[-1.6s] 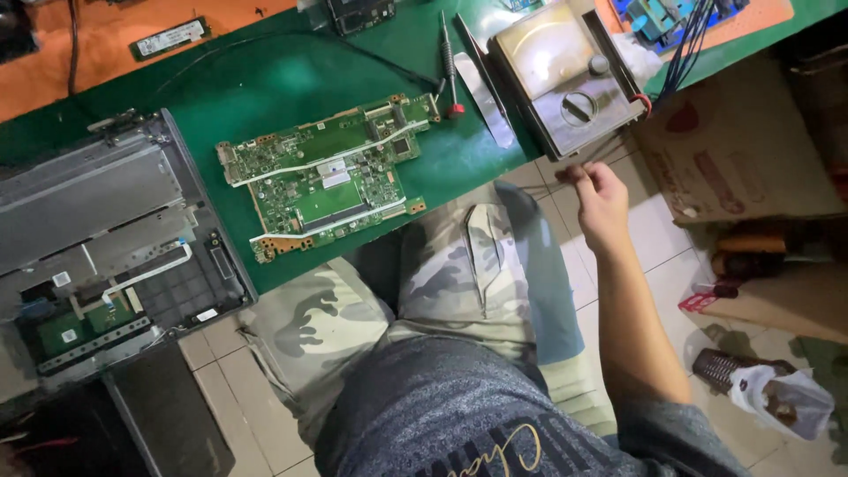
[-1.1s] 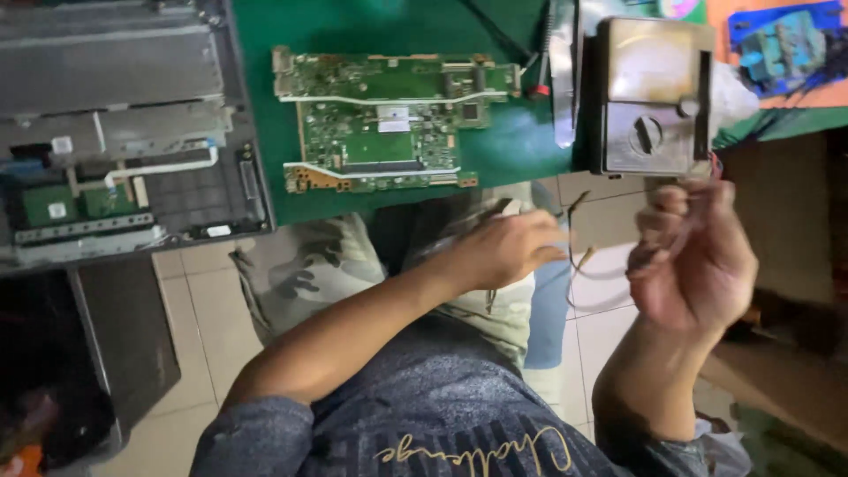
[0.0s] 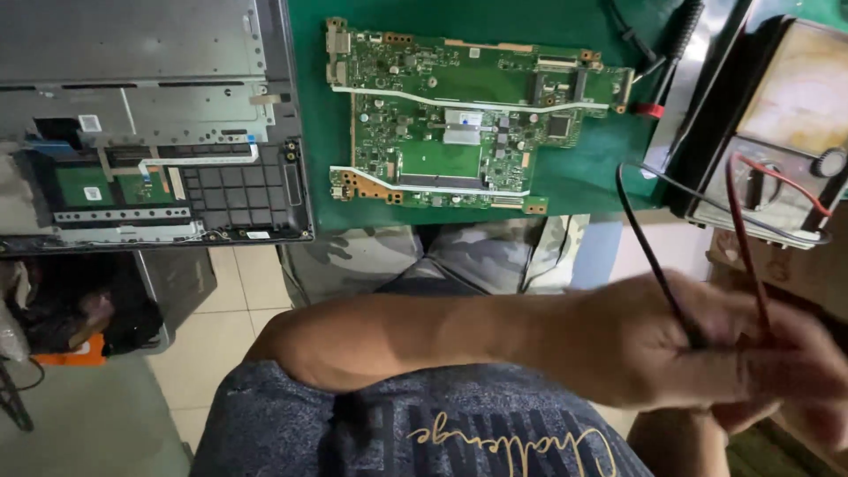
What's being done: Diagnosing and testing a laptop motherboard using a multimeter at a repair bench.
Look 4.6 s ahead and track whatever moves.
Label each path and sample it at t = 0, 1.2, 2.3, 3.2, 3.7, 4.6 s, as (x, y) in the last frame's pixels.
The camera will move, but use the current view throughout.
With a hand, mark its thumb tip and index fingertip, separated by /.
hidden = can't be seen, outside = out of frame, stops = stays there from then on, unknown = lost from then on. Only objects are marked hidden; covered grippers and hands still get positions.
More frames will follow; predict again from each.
red multimeter probe: (768, 347) (411, 332) (259, 223) (271, 221) (257, 222) (253, 214)
black multimeter probe: (709, 355) (607, 291) (434, 248) (454, 259) (460, 261) (437, 243)
left hand: (760, 409)/(783, 429) (389, 367)/(432, 381) (325, 200)/(300, 190) (333, 197)/(326, 213) (329, 197)/(306, 212) (319, 190)/(309, 208)
right hand: (798, 401)/(697, 342) (584, 348)/(610, 341) (386, 224)/(389, 206) (401, 231)/(389, 210) (416, 249)/(399, 210) (382, 232)/(377, 205)

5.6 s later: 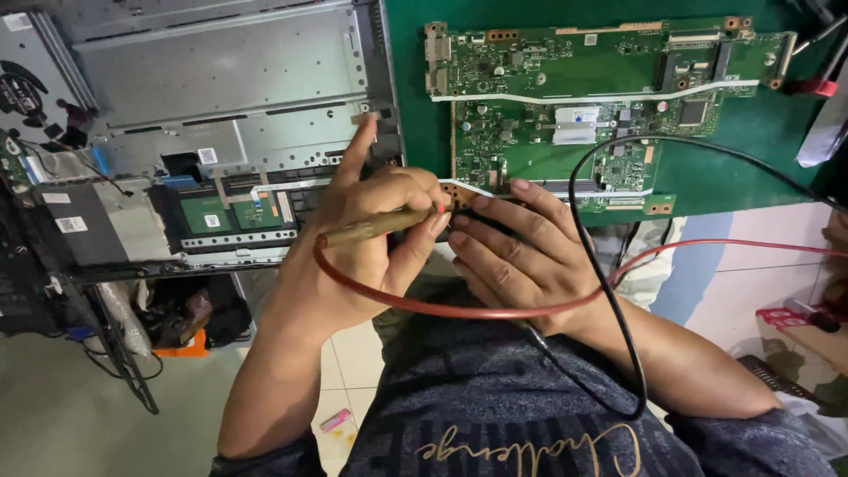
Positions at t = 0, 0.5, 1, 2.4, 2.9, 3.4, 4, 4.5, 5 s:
green laptop motherboard: (576, 117) (576, 117) (576, 117) (576, 117) (576, 117) (578, 109) (590, 110) outside (713, 42)
red multimeter probe: (382, 225) (369, 232) (366, 231) (347, 315) (351, 318) (361, 322) (354, 383) (411, 376) (420, 388)
black multimeter probe: (497, 285) (519, 300) (531, 303) (595, 294) (622, 272) (636, 249) (645, 253) (844, 74) outside
left hand: (443, 214)/(416, 212) (446, 214)/(431, 230) (444, 218)/(412, 240) (416, 262)/(397, 279) (422, 266)/(401, 271) (416, 275)/(393, 288) (413, 331)/(377, 361) (480, 321)/(472, 339) (494, 331)/(492, 359)
right hand: (457, 264)/(453, 240) (480, 280)/(469, 247) (496, 278)/(496, 251) (582, 285)/(588, 245) (581, 229)/(609, 199) (586, 212)/(611, 197) (634, 172)/(619, 202) (826, 21)/outside outside

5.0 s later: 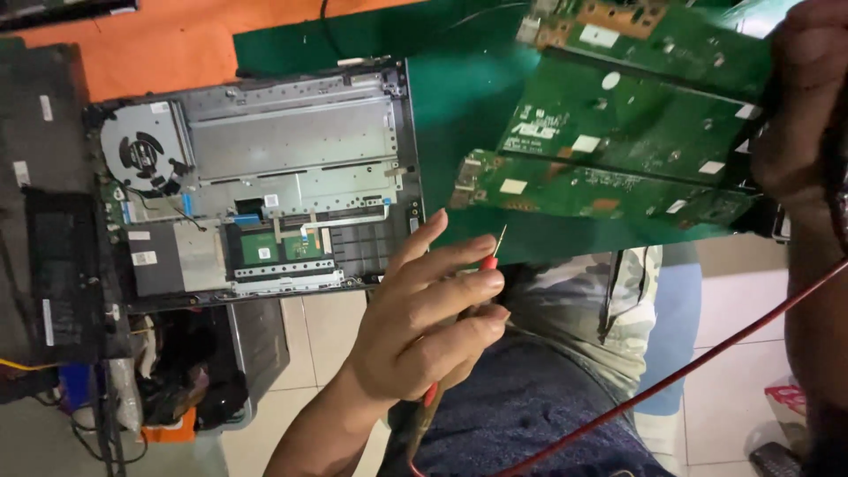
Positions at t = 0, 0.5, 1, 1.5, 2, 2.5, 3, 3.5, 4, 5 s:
green laptop motherboard: (629, 119) (617, 171) (631, 184) (620, 179) (613, 186) (618, 186) (620, 178) (624, 181) (622, 184) (624, 194)
red multimeter probe: (448, 358) (454, 367) (468, 368) (463, 367) (456, 366) (464, 360) (466, 363) stops
black multimeter probe: (768, 141) (822, 128) (777, 159) (772, 166) (773, 165) (763, 175) (754, 177) (754, 178) (753, 180) (755, 191)
left hand: (503, 318)/(504, 317) (504, 332)/(499, 338) (504, 347)/(493, 359) (497, 344)/(489, 353) (494, 342)/(482, 348) (504, 337)/(488, 339) (503, 339)/(490, 338) (504, 344)/(496, 344) (503, 342)/(492, 344) (500, 334)/(488, 337)
right hand: (818, 35)/outside (775, 83)/(785, 71) (739, 114)/(746, 113) (722, 115)/(720, 106) (727, 124)/(718, 113) (678, 171)/(710, 133) (670, 154)/(692, 123) (670, 153)/(693, 128) (670, 161)/(693, 132) (670, 175)/(692, 143)

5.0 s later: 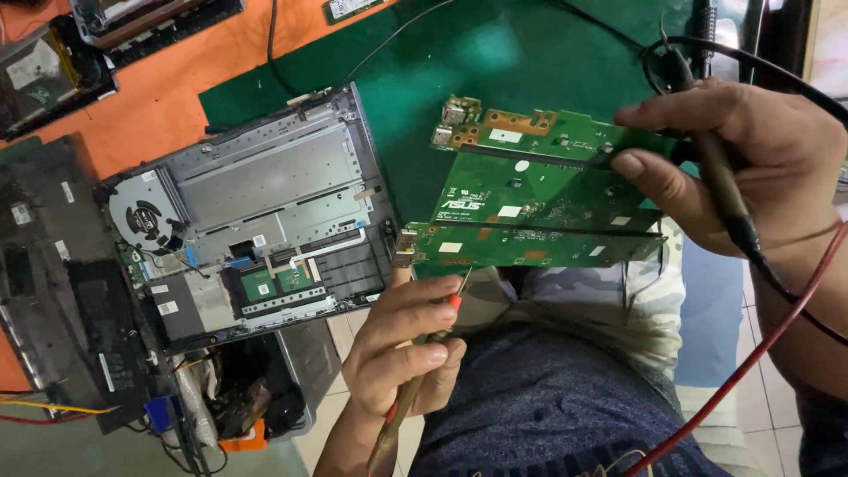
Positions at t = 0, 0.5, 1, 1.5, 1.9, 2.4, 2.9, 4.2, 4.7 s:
green laptop motherboard: (543, 196) (534, 211) (583, 313) (526, 190) (506, 171) (511, 148) stops
red multimeter probe: (411, 388) (397, 365) (302, 377) (352, 336) (362, 324) (337, 321) (341, 332) (701, 352) outside
black multimeter probe: (712, 159) (717, 200) (777, 374) (581, 279) (565, 255) (746, 303) (739, 222) outside outside
left hand: (453, 350)/(435, 357) (442, 340)/(422, 346) (331, 362)/(286, 370) (388, 302)/(357, 313) (404, 295)/(390, 298) (393, 287)/(379, 283) (390, 296)/(383, 297) (721, 333)/(745, 314) outside
right hand: (617, 155)/(636, 117) (611, 186)/(627, 169) (717, 401)/(696, 357) (551, 252)/(552, 269) (529, 232)/(523, 226) (704, 285)/(710, 258) (756, 200)/(760, 234) outside outside

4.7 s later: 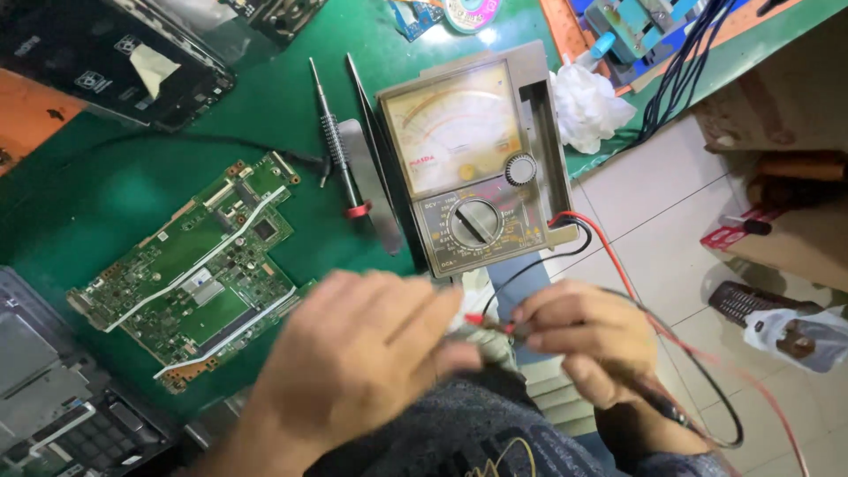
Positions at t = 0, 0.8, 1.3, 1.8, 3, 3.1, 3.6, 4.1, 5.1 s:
red multimeter probe: (510, 329) (552, 311) (546, 309) (552, 315) (557, 310) (547, 308) (539, 310) (527, 314) (505, 315)
black multimeter probe: (610, 368) (564, 337) (562, 338) (567, 346) (589, 349) (581, 345) (559, 346) (552, 348) (536, 355)
left hand: (477, 355)/(462, 300) (478, 217)/(472, 202) (478, 222)/(471, 203) (482, 217)/(467, 206) (463, 272)/(406, 204) (464, 255)/(420, 212) (495, 200)/(465, 224) (474, 252)/(457, 201) (471, 234)/(440, 224)
right hand: (569, 367)/(528, 350) (552, 309)/(523, 287) (547, 312)/(517, 291) (546, 310)/(518, 290) (582, 328)/(539, 301) (569, 329)/(528, 300) (536, 316)/(505, 289) (528, 315)/(499, 291) (503, 323)/(484, 297)

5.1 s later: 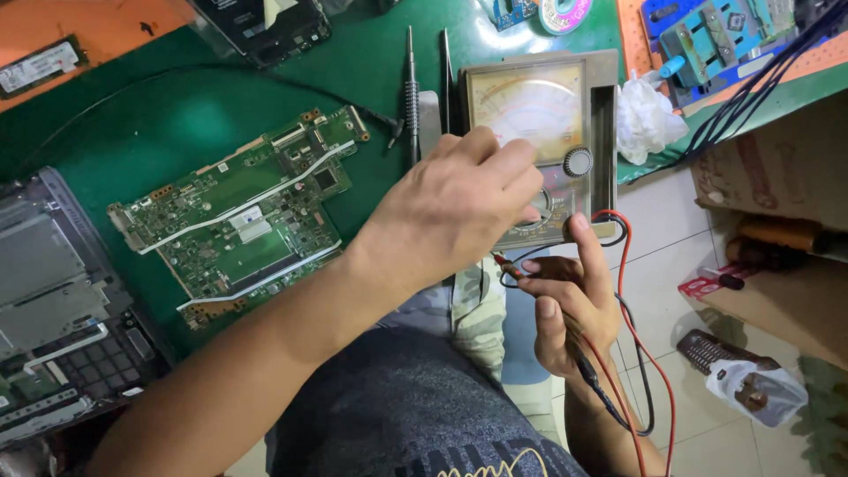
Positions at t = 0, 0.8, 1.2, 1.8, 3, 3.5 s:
red multimeter probe: (546, 298) (535, 390) (486, 425) (391, 309) (433, 255) (430, 258)
black multimeter probe: (572, 338) (556, 408) (517, 460) (393, 328) (432, 273) (427, 273)
black charger plug with cable: (391, 127) (395, 132) (375, 94) (103, 279) (139, 310) (150, 299)
left hand: (531, 217)/(509, 200) (365, 129)/(383, 129) (362, 93)/(353, 112) (94, 306)/(110, 309) (124, 324)/(125, 325) (129, 309)/(141, 304)
right hand: (548, 303)/(524, 282) (513, 390)/(478, 365) (466, 430)/(434, 411) (347, 296)/(333, 271) (432, 268)/(381, 229) (396, 239)/(381, 235)

